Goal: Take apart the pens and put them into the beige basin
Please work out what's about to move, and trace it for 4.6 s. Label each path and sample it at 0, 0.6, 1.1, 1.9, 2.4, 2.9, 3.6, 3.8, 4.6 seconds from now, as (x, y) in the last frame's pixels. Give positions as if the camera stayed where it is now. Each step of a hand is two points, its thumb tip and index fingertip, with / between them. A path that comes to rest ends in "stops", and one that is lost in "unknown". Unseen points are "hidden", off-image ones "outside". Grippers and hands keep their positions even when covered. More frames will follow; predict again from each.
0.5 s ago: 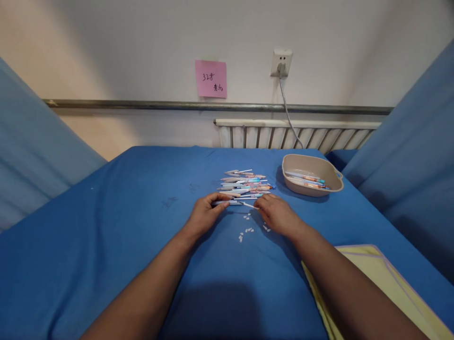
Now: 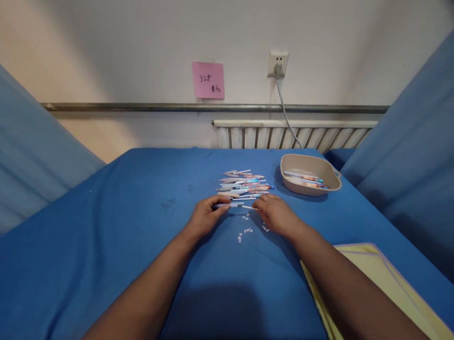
pale blue pen front barrel: (227, 205) (242, 217) (238, 206) (241, 211) (242, 215) (243, 218) (244, 219) (244, 219) (244, 215)
white pen refill: (249, 208) (250, 214) (242, 199) (249, 205) (250, 212) hidden hidden hidden hidden
teal pen rear barrel: hidden hidden (272, 215) (261, 200) (260, 207) (255, 212) (255, 215) (255, 214) (252, 213)
left hand: (230, 207)/(231, 203) (248, 222)/(248, 226) (241, 210)/(244, 207) (243, 215)/(243, 211) (245, 219)/(246, 217) (246, 221)/(250, 218) (247, 222)/(248, 219) (247, 222)/(246, 218) (246, 217)/(244, 214)
right hand: (258, 210)/(254, 210) (242, 218)/(239, 202) (271, 202)/(269, 201) (263, 201)/(262, 203) (257, 209)/(255, 210) (252, 215)/(251, 216) (249, 218)/(251, 216) (249, 217)/(253, 221) (248, 218)/(243, 209)

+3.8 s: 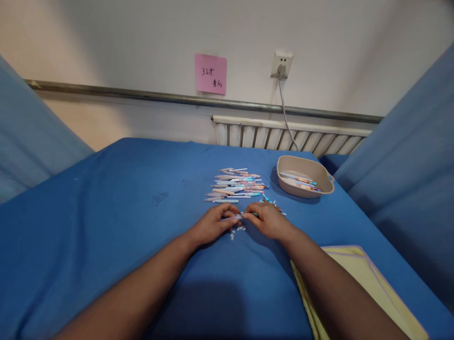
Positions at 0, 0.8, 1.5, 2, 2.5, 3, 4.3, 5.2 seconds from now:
pale blue pen front barrel: (238, 217) (237, 213) (239, 214) (234, 206) (237, 211) stops
teal pen rear barrel: (249, 213) (246, 211) (250, 211) (241, 199) (246, 204) (246, 205) stops
left hand: (241, 220)/(240, 216) (239, 215)/(238, 212) (240, 217)/(241, 219) (237, 208)/(236, 213) (239, 213)/(238, 219) (240, 214)/(239, 220) (240, 215)/(241, 216) (241, 219)/(240, 218)
right hand: (243, 216)/(246, 220) (241, 217)/(237, 207) (257, 200)/(257, 203) (276, 210)/(271, 208) (262, 193)/(263, 191) (260, 194)/(260, 192) (262, 196)/(263, 191) (254, 201)/(260, 205)

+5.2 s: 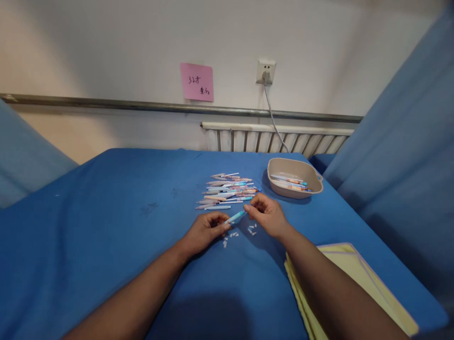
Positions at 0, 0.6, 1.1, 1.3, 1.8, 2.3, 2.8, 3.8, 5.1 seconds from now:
pale blue pen front barrel: (229, 221) (232, 225) (233, 222) (232, 221) (229, 221) (250, 185) (290, 167) hidden hidden
teal pen rear barrel: (238, 215) (240, 221) (241, 215) (240, 215) (237, 215) (260, 180) (301, 167) (300, 178) hidden
blue pen end cap: (246, 211) (247, 216) (250, 207) (248, 208) (245, 210) (270, 175) (309, 168) (309, 179) hidden
left hand: (233, 227)/(232, 226) (236, 231)/(235, 231) (235, 226)/(236, 227) (235, 225)/(235, 226) (235, 224)/(233, 225) (257, 187)/(255, 185) (292, 169)/(291, 169) (273, 169)/(273, 169) (217, 220)/(218, 217)
right hand: (245, 208)/(251, 211) (244, 209)/(256, 222) (260, 196)/(243, 199) (258, 192)/(252, 200) (246, 200)/(246, 206) (255, 184)/(242, 201) (237, 206)/(234, 208) (240, 207)/(238, 208) (238, 212)/(234, 207)

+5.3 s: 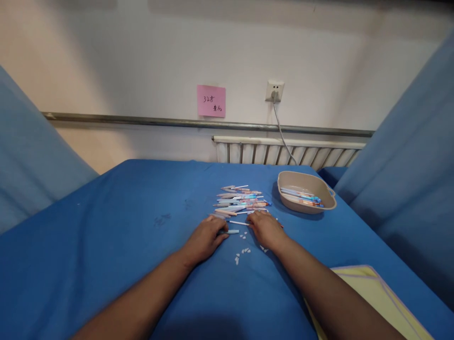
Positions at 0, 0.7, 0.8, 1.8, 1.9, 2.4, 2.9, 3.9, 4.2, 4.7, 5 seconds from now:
pale blue pen front barrel: (233, 231) (218, 217) (216, 216) (215, 219) (214, 221) (215, 221) (215, 221) (217, 224) (216, 225) (219, 222) (221, 223)
left hand: (229, 235)/(229, 233) (221, 220)/(223, 218) (218, 217)/(219, 216) (226, 224)/(226, 225) (227, 224)/(225, 226) (227, 226)/(225, 228) (228, 227)/(225, 227) (229, 228)/(227, 226) (230, 228)/(228, 221) (226, 223)/(234, 219) (227, 225)/(236, 220)
right hand: (252, 224)/(249, 223) (258, 221)/(255, 223) (258, 221)/(256, 223) (256, 223)/(255, 226) (256, 223)/(255, 226) (256, 223)/(255, 226) (257, 221)/(256, 224) (248, 234)/(246, 235) (247, 235)/(244, 239) (252, 228)/(249, 231) (251, 229)/(249, 232)

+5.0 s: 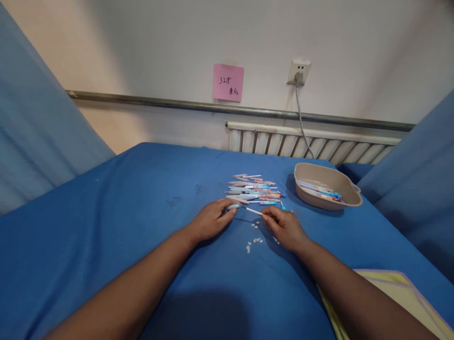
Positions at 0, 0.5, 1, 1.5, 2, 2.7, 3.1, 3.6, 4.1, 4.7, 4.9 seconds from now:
pale blue pen front barrel: (233, 206) (240, 218) (247, 233) (254, 224) (245, 210) (246, 212) (245, 213) (241, 219) (246, 223) (249, 226) (249, 226)
white pen refill: (255, 212) (256, 218) (258, 230) (262, 221) (253, 203) (254, 206) (253, 208) (251, 218) hidden hidden hidden
teal pen rear barrel: (268, 203) (268, 203) (268, 203) (268, 203) (268, 207) (268, 211) (266, 203) (263, 216) (257, 221) (263, 221) (267, 221)
left hand: (239, 210)/(247, 206) (245, 223)/(248, 223) (258, 236)/(264, 239) (255, 228)/(253, 239) (244, 212)/(247, 217) (247, 216)/(246, 214) (246, 217)/(247, 214) (247, 222)/(252, 220) (250, 224)/(256, 222) (253, 227)/(255, 226) (253, 227)/(255, 226)
right hand: (264, 216)/(260, 219) (267, 219)/(262, 221) (249, 242)/(246, 219) (269, 212)/(258, 203) (271, 210)/(266, 202) (272, 213)/(270, 211) (271, 206)/(268, 204) (265, 216)/(260, 216) (263, 221)/(257, 220) stops

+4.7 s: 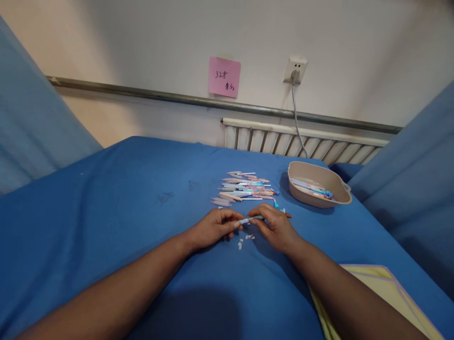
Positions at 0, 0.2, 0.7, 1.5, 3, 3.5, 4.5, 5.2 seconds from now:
pale blue pen front barrel: (240, 223) (241, 223) (244, 223) (243, 219) (241, 222) (237, 212) (233, 203) (238, 207)
teal pen rear barrel: (255, 218) (259, 219) (257, 220) (254, 218) (256, 219) (251, 209) (244, 195) (247, 202)
left hand: (244, 225)/(247, 224) (244, 225)/(247, 223) (244, 227)/(248, 227) (244, 223)/(246, 224) (244, 223)/(245, 221) (239, 215)/(238, 215) (234, 205)/(234, 210) (238, 212)/(236, 213)
right hand: (253, 221)/(248, 219) (252, 220)/(249, 218) (248, 225)/(250, 221) (246, 221)/(246, 215) (247, 222)/(244, 216) (306, 195)/(299, 190) (277, 203)/(272, 198) (266, 202)/(266, 202)

